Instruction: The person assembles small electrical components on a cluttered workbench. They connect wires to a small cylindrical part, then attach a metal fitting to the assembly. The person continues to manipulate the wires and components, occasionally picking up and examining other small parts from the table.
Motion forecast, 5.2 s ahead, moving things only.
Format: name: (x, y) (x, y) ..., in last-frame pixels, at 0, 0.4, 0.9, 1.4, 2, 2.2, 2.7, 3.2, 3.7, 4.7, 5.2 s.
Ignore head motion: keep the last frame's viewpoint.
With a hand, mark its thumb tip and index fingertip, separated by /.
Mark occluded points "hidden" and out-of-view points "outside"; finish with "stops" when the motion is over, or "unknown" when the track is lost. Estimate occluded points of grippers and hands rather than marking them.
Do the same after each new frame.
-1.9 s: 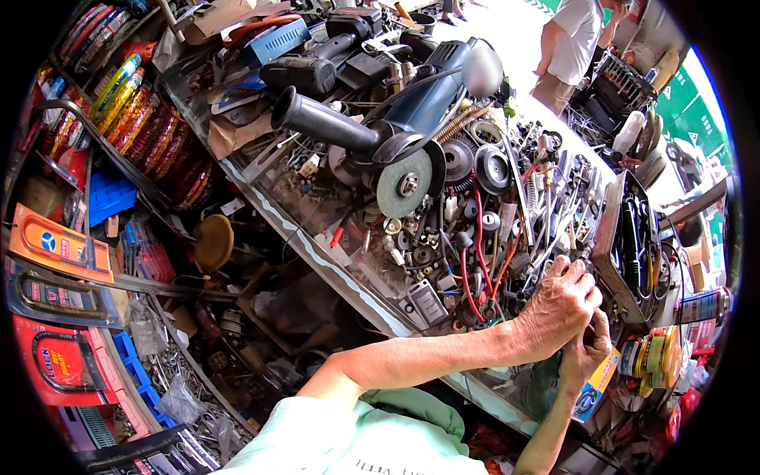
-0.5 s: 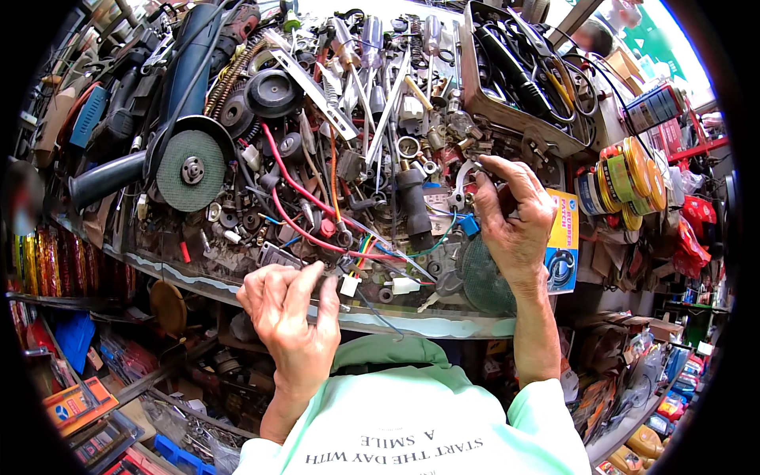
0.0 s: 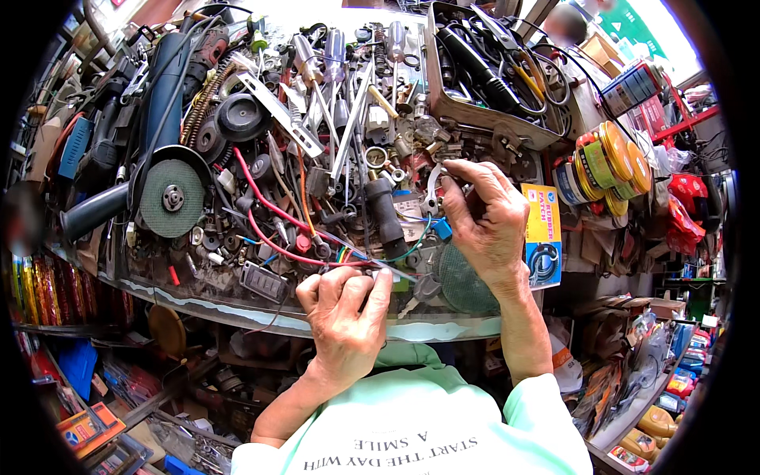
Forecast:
black rubber spark plug cap: (385, 217) (385, 217) (406, 196) (506, 181) (514, 195) stops
left hand: (379, 302)/(385, 276) (361, 254)/(364, 228) (322, 242)/(329, 219) (333, 237)/(331, 217) (369, 185)/(374, 177) (374, 183)/(370, 176) (390, 189)/(401, 169) (391, 176)/(402, 159) (397, 158)/(417, 141) (403, 167)/(422, 156) (421, 158)/(428, 147)
right hand: (447, 187)/(450, 164) (408, 231)/(396, 204) (416, 221)/(428, 197) (510, 203)/(524, 187) (474, 181)/(481, 162) (437, 180)/(440, 166) (448, 185)/(451, 171) (433, 206)/(439, 192) (455, 239)/(467, 226) (451, 250)/(458, 219) (452, 248)/(454, 222)

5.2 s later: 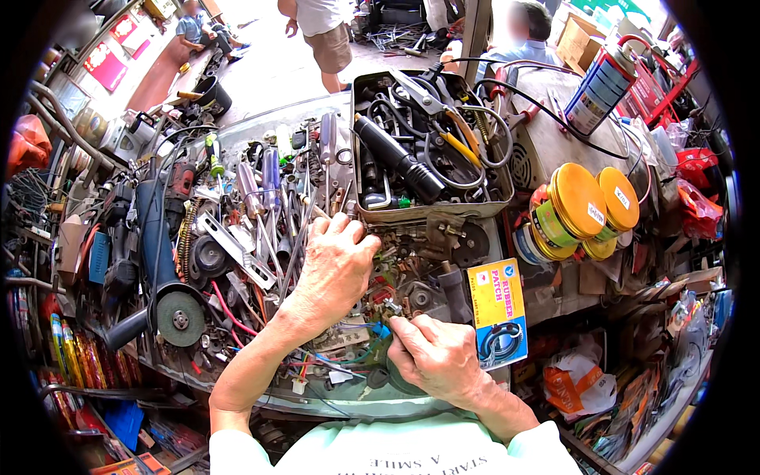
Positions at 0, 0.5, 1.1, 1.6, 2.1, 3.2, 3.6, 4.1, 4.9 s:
small silver bolt: (391, 312) (403, 311) (379, 307) (398, 304) (394, 309) (368, 338) (361, 342) (369, 361) (368, 362)
silver cylindrical sleeve nut: hidden (364, 289) (371, 306) (389, 309) (384, 311) (358, 338) (351, 344) (357, 360) (357, 361)
left hand: (368, 258)/(372, 246) (346, 284)/(368, 277) (356, 306)/(371, 293) (380, 315)/(382, 293) (376, 312)/(385, 294) (354, 342)/(355, 328) (352, 347)/(354, 331) (355, 367)/(357, 349) (357, 368)/(358, 350)
right hand: (401, 339)/(395, 320) (409, 324)/(418, 304) (382, 312)/(387, 299) (393, 303)/(402, 300) (391, 312)/(402, 319) (358, 350)/(378, 336) (357, 348)/(368, 336) (356, 366)/(374, 351) (358, 366)/(375, 352)

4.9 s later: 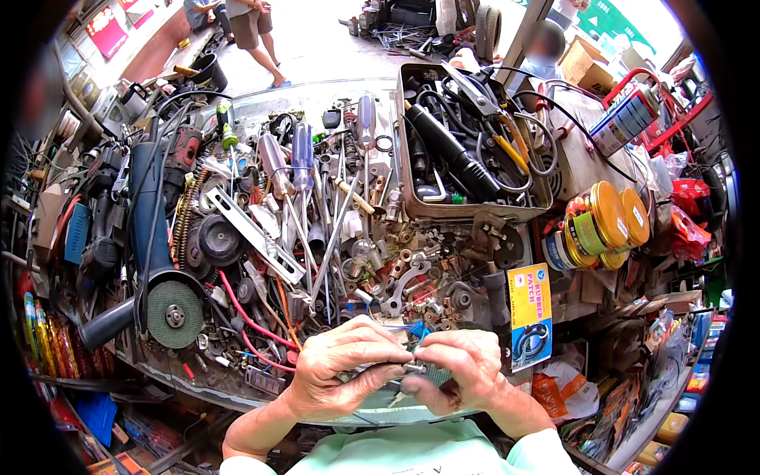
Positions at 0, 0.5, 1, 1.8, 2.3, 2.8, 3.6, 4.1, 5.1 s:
left hand: (403, 374)/(408, 355) (403, 370)/(407, 353) (402, 366)/(403, 351) (404, 386)/(403, 362) (403, 376)/(399, 363) (405, 390)/(405, 353) (402, 374)/(402, 350) (400, 366)/(404, 342) (399, 368)/(391, 356)
right hand: (402, 372)/(423, 356) (399, 376)/(417, 356) (402, 367)/(417, 354) (402, 378)/(417, 361) (403, 380)/(418, 362) (406, 377)/(421, 362) (404, 382)/(422, 357) (410, 366)/(420, 340) (414, 362)/(422, 352)

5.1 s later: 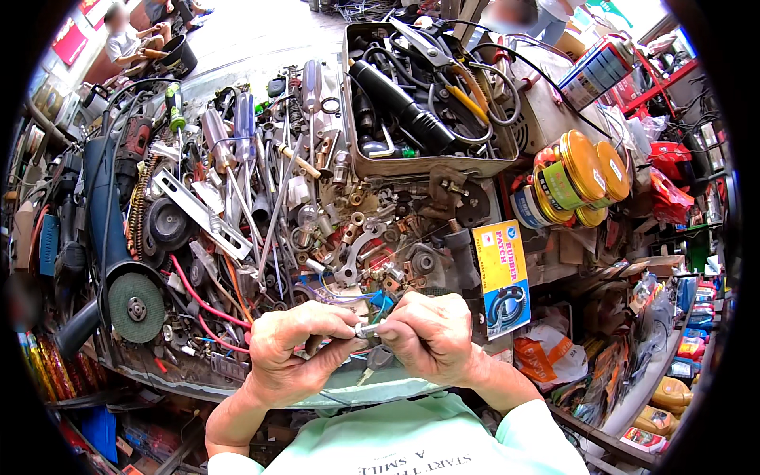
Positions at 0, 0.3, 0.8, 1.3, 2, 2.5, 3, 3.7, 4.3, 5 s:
small silver bolt: (372, 329) (374, 332) (378, 329) (373, 320) (364, 326) (397, 304) hidden hidden hidden hidden
silver cylindrical sleeve nut: (361, 330) (363, 333) (368, 332) (363, 323) (353, 325) (347, 312) hidden hidden (359, 260) (360, 272)
left hand: (360, 343)/(348, 330) (361, 345)/(355, 331) (366, 344)/(364, 323) (364, 329)/(358, 309) (352, 330)/(349, 309) (347, 325)/(345, 299) (358, 338)/(361, 320) (330, 293)/(329, 281) (356, 269)/(351, 257) (340, 271)/(336, 251)
right hand: (375, 335)/(382, 324) (376, 333)/(390, 327) (382, 326)/(385, 311) (374, 321)/(380, 307) (369, 330)/(374, 313) (403, 309)/(412, 289) (371, 329)/(370, 318) (379, 262)/(379, 248) (363, 273)/(361, 249) (395, 239)/(393, 201)

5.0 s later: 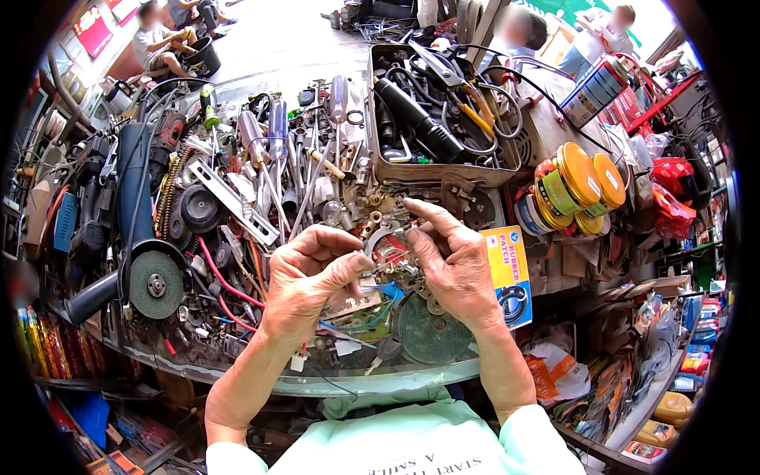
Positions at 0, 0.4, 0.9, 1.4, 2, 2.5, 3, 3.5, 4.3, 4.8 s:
silver cylindrical sleeve nut: (377, 261) (377, 267) (374, 266) (368, 266) (374, 279) (374, 280) (365, 269) (381, 279) (374, 266) (349, 253)
dark threaded metal stud: (419, 226) (407, 247) (384, 257) (380, 266) (388, 279) (390, 281) (381, 271) (392, 273) (383, 269) (373, 274)
left hand: (359, 258)/(355, 242) (365, 272)/(377, 253) (359, 266)/(371, 246) (357, 267)/(366, 249) (363, 283)/(366, 261) (364, 284)/(368, 265) (365, 284)/(358, 245) (382, 294)/(377, 274) (362, 270)/(366, 246) (354, 260)/(355, 238)
right hand: (408, 236)/(407, 202) (420, 231)/(406, 218) (389, 261)/(393, 237) (385, 268)/(394, 253) (391, 272)/(400, 291) (388, 276)/(394, 270) (389, 265)/(385, 264) (397, 259)/(397, 282) (386, 270)/(388, 271) (384, 267)/(385, 272)

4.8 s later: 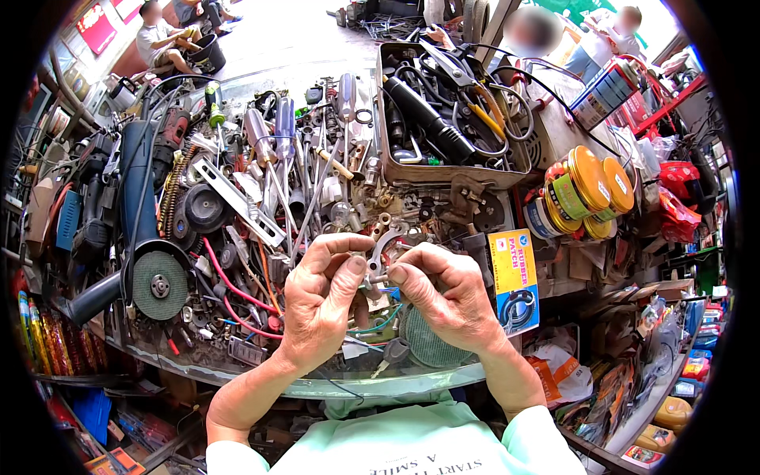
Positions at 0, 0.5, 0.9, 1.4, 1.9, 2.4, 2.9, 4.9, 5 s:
dark threaded metal stud: (382, 278) (411, 244) (430, 213) (428, 216) (403, 255) (406, 263) (458, 236) (446, 243) (444, 242)
small silver nut: hidden hidden hidden hidden (390, 249) (397, 263) (335, 223) hidden hidden
left hand: (364, 263)/(364, 240) (372, 269)/(366, 254) (373, 226)/(372, 214) (383, 225)/(385, 210) (389, 258)/(391, 227) (394, 278)/(393, 248) (350, 240)/(338, 222) (382, 275)/(395, 259) (391, 281)/(406, 265)
right hand: (395, 272)/(394, 276) (429, 243)/(421, 250) (445, 221)/(445, 212) (444, 223)/(446, 206) (414, 267)/(421, 242) (413, 272)/(417, 250) (463, 252)/(474, 234) (454, 253)/(466, 240) (453, 253)/(465, 241)

